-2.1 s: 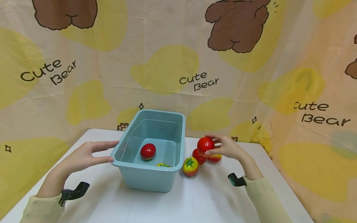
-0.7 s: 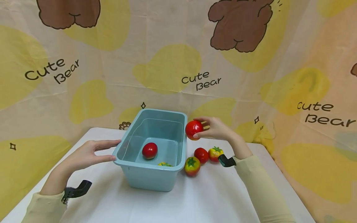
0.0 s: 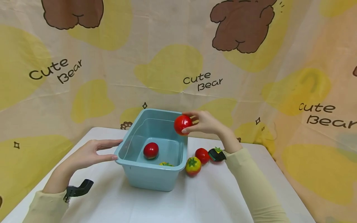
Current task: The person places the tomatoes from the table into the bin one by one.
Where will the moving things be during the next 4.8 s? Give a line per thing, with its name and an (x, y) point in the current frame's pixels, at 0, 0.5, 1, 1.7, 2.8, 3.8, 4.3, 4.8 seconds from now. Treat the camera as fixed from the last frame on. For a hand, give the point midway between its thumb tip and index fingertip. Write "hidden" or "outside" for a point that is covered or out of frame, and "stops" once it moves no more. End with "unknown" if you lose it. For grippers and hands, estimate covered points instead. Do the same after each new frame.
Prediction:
red and yellow tomato: (183, 125) (173, 123) (166, 122) (148, 161) stops
right hand: (181, 123) (171, 120) (164, 119) (162, 119) (186, 130) (213, 141) (218, 146) (221, 148)

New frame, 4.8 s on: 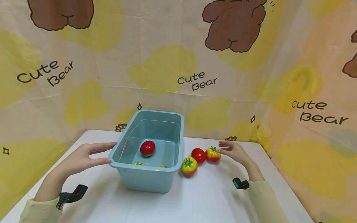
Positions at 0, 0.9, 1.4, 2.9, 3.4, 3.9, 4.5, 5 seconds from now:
red and yellow tomato: (213, 155) (213, 155) (213, 155) (216, 151) (216, 147) (213, 143) (208, 138) (204, 134)
right hand: (216, 147) (213, 152) (211, 152) (215, 150) (215, 147) (211, 142) (207, 137) (203, 133)

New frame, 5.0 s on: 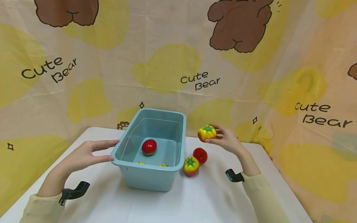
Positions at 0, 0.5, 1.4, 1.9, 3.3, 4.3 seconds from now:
red and yellow tomato: (207, 134) (204, 130) (191, 125) (182, 123) (146, 157) (146, 157)
right hand: (205, 133) (203, 129) (189, 125) (180, 123) (160, 118) (179, 126)

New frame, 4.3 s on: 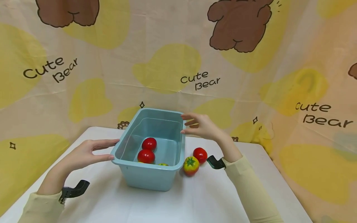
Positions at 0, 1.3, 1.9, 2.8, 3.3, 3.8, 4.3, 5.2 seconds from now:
right hand: (179, 125) (200, 138) (207, 144) (206, 153) (202, 154) (199, 154) (199, 154) (203, 153)

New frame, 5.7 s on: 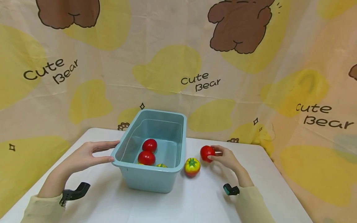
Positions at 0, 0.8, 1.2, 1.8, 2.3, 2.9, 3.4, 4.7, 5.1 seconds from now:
red and yellow tomato: (208, 154) (208, 146) (206, 141) (202, 136) (197, 132) (190, 127) (182, 125) (168, 124) (162, 158)
right hand: (207, 152) (208, 144) (206, 140) (203, 135) (198, 131) (191, 126) (183, 123) (168, 120) (165, 120)

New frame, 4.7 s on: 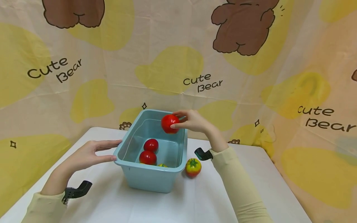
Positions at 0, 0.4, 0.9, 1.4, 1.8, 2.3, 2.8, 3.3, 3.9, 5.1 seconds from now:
red and yellow tomato: (170, 124) (163, 158) stops
right hand: (170, 120) (168, 120) (171, 121) (181, 124) (188, 129) (193, 135) (195, 141) (197, 148) (198, 155) (194, 165)

